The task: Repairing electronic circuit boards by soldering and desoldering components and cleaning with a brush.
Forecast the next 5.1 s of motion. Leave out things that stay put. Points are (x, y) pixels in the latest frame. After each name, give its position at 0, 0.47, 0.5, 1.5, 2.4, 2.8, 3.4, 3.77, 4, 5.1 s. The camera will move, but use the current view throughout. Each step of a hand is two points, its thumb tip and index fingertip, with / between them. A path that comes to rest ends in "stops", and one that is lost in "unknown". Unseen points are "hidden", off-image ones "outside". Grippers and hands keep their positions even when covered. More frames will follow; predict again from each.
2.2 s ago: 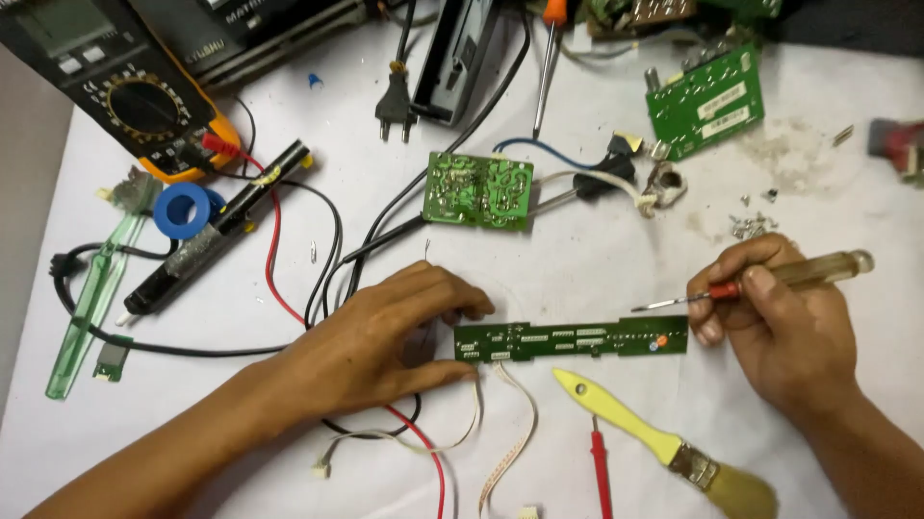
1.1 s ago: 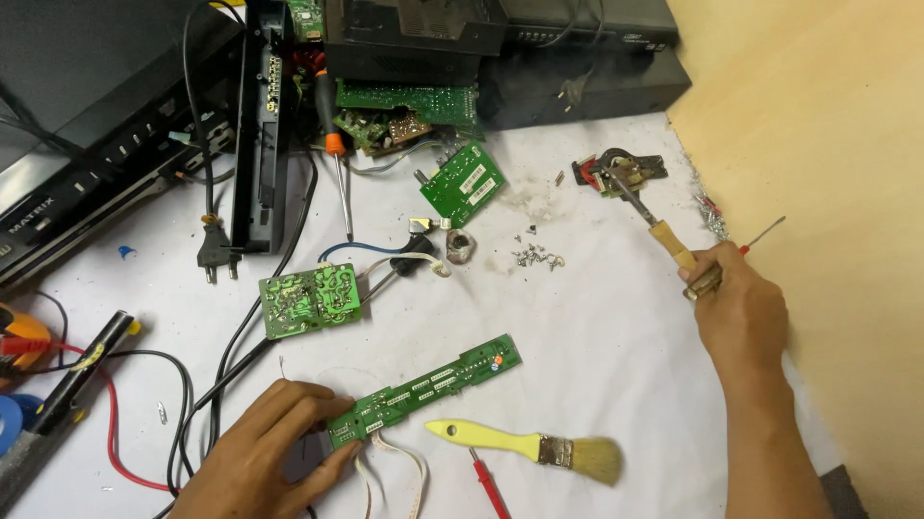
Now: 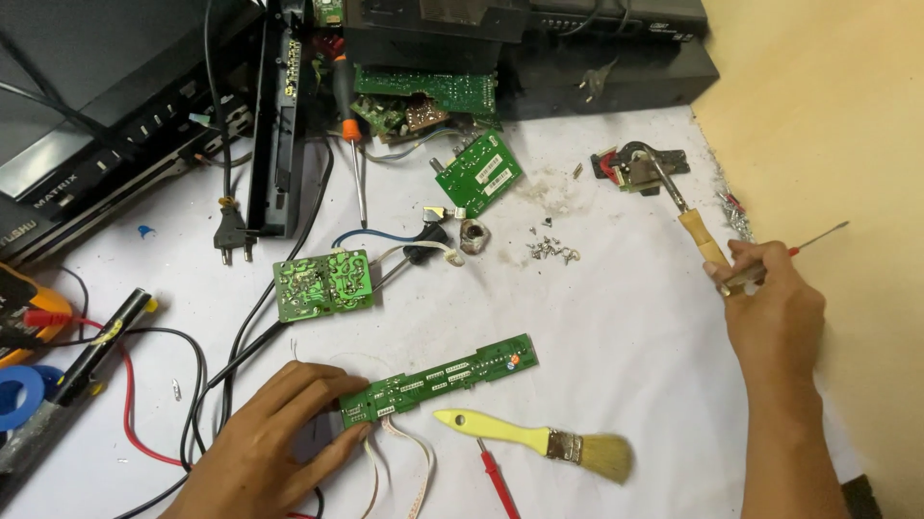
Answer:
long narrow green circuit board: (437, 382) (445, 381) (445, 381) (436, 374) (431, 370) (428, 373) (434, 404) (443, 420) stops
clear-handled screwdriver with red collar: (777, 261) (588, 379) (574, 373) (543, 305) (548, 310) (514, 322) (499, 339) (493, 345) stops
left hand: (369, 430)/(369, 391) (408, 423)/(402, 368) (409, 421)/(404, 367) (393, 412)/(392, 371) (391, 412)/(372, 378) (383, 418)/(375, 382) (383, 428)/(391, 380) (382, 429)/(395, 387) stops
right hand: (713, 268)/(742, 273) (582, 425)/(544, 342) (571, 438)/(529, 342) (535, 291)/(538, 304) (538, 291)/(550, 302) (496, 310)/(509, 314) (480, 331)/(500, 329) (474, 330)/(495, 333) (467, 336)/(487, 338) (470, 343)/(492, 339)

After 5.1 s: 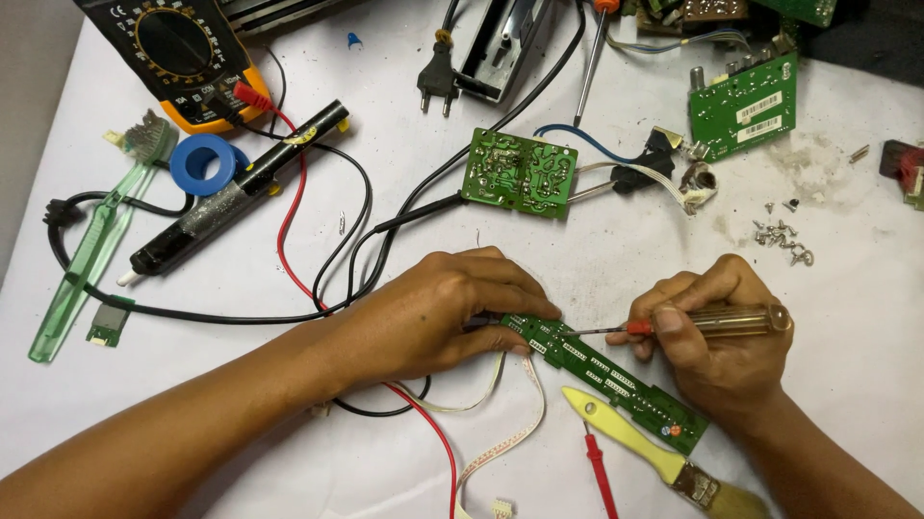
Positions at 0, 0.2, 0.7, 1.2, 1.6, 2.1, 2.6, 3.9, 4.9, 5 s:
clear-handled screwdriver with red collar: (679, 326) (675, 325) (677, 325) (677, 326) (677, 336) (680, 354) (667, 304) (676, 318) stops
right hand: (659, 308)/(682, 313) (653, 306)/(677, 312) (654, 306)/(675, 314) (652, 308)/(676, 316) (648, 322)/(674, 328) (592, 351)/(603, 343) (596, 324)/(601, 320) (604, 334)/(610, 325) (600, 327)/(613, 326) (597, 325)/(610, 324)

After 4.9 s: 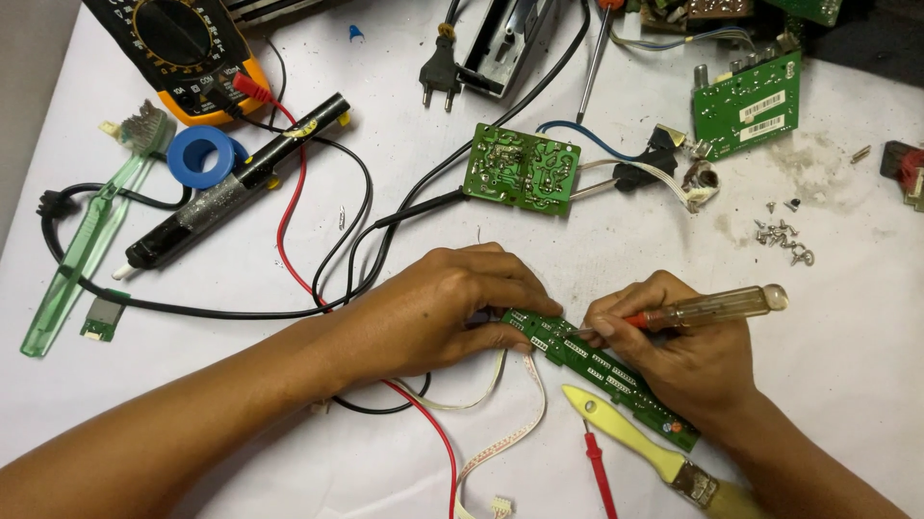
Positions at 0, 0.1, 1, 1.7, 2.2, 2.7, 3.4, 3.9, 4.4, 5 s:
right hand: (601, 324)/(613, 323) (597, 323)/(610, 322) (603, 308)/(611, 315) (594, 320)/(606, 322) (598, 313)/(609, 317) (598, 314)/(608, 318) (599, 319)/(610, 318) (599, 321)/(608, 318) (599, 321)/(610, 318) (615, 307)/(625, 314)

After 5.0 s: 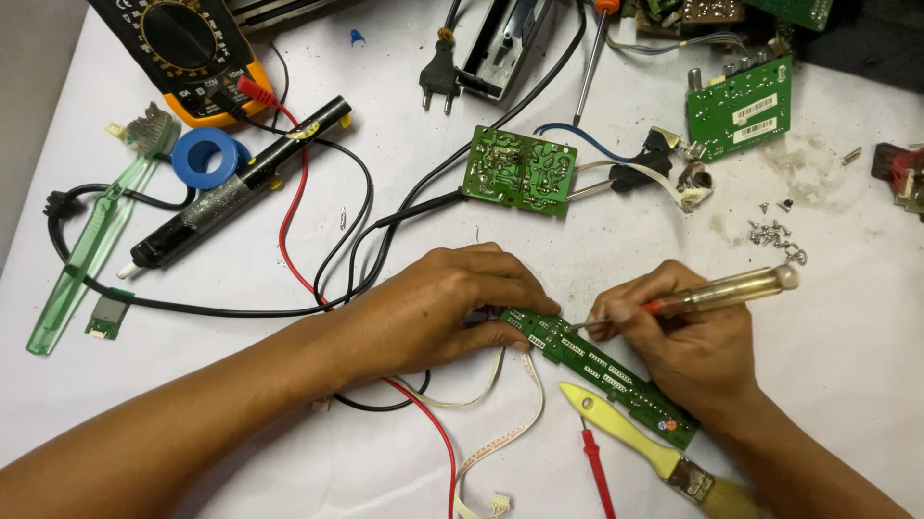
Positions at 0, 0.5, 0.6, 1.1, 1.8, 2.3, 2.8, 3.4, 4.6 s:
long narrow green circuit board: (602, 368) (615, 373) (625, 373) (618, 320) (608, 291) (602, 292) (593, 296) (601, 292) (600, 301)
clear-handled screwdriver with red collar: (684, 301) (774, 273) (837, 273) (870, 311) (757, 314) stops
yellow paintbrush: (666, 458) (666, 458) (666, 458) (666, 458) (662, 455) (742, 443) (737, 305) (736, 360) (655, 352)
left hand: (535, 349)/(557, 316) (527, 342)/(569, 345) (525, 330)/(567, 347) (542, 337)/(545, 300) (534, 323)/(522, 282) (530, 328)/(514, 285) stops
right hand: (610, 305)/(620, 313) (672, 258)/(671, 276) (684, 256)/(678, 275) (716, 305)/(739, 299) outside/(665, 475) (730, 462)/(741, 421) (650, 290)/(676, 254) (642, 321)/(678, 288) (604, 346)/(613, 329)

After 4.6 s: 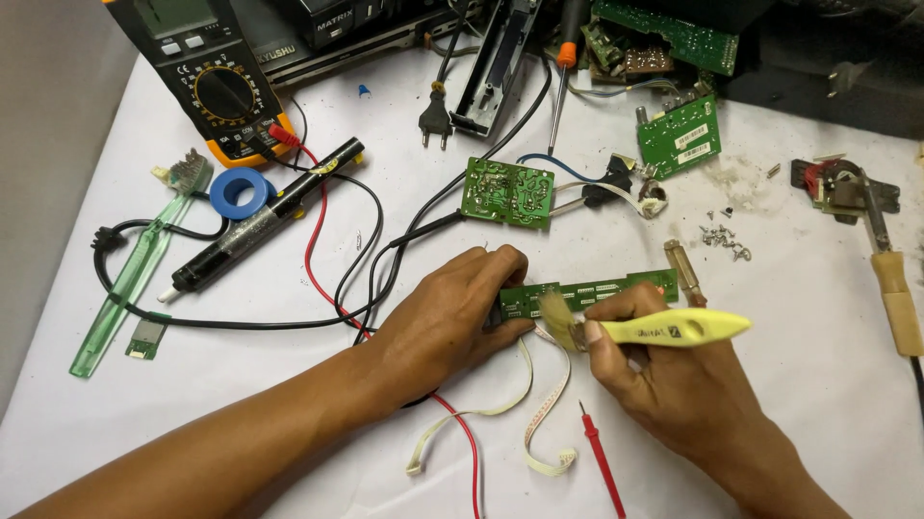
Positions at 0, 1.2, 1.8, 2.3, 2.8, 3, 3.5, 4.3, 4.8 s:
long narrow green circuit board: (586, 297) (593, 295) (580, 295) (583, 292) (588, 291) (586, 291) (572, 293) (508, 313) (507, 314)
clear-handled screwdriver with red collar: (692, 288) (692, 288) (729, 294) (741, 281) (753, 281) (758, 274) (883, 222) (774, 317) (742, 307)
yellow paintbrush: (635, 330) (688, 404) (650, 423) stops
left hand: (528, 325)/(511, 290) (529, 325)/(523, 280) (511, 324)/(532, 275) (538, 322)/(543, 269) (537, 315)/(547, 271) (537, 315)/(546, 272) (609, 323)/(636, 272) (576, 331)/(588, 289) (578, 330)/(587, 288)
right hand: (593, 335)/(599, 322) (657, 418)/(701, 425) (698, 321)/(725, 326) (692, 310)/(732, 318) (686, 327)/(714, 336) (693, 316)/(723, 329) (727, 275)/(731, 256) (642, 352)/(633, 333) (626, 352)/(629, 344)

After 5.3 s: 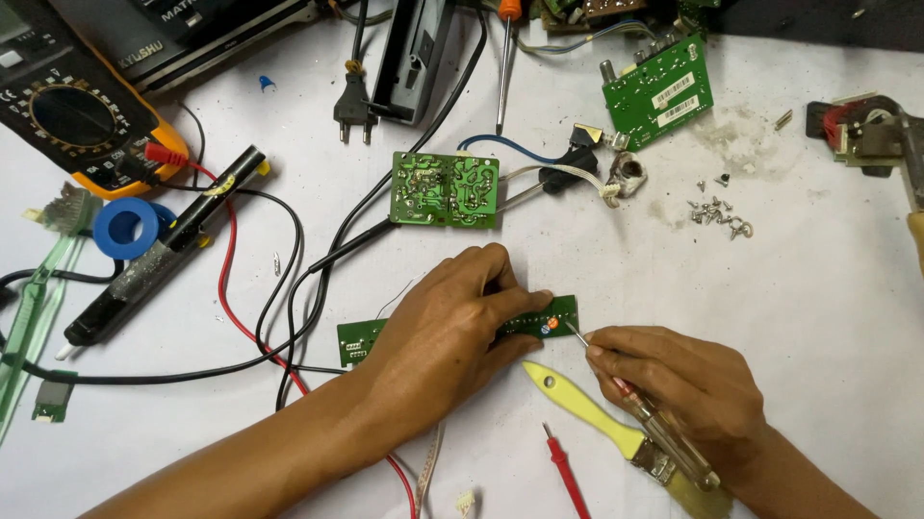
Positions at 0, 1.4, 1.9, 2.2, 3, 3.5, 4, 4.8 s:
clear-handled screwdriver with red collar: (641, 405) (638, 400) (637, 400) (637, 391) (631, 397) (625, 407) (608, 413) (614, 407)
right hand: (597, 354)/(600, 359) (595, 348)/(600, 356) (600, 347)/(598, 347) (595, 337)/(592, 337) (596, 346)/(591, 348) (583, 361)/(580, 357) (562, 365)/(569, 357) (562, 354)/(573, 353)

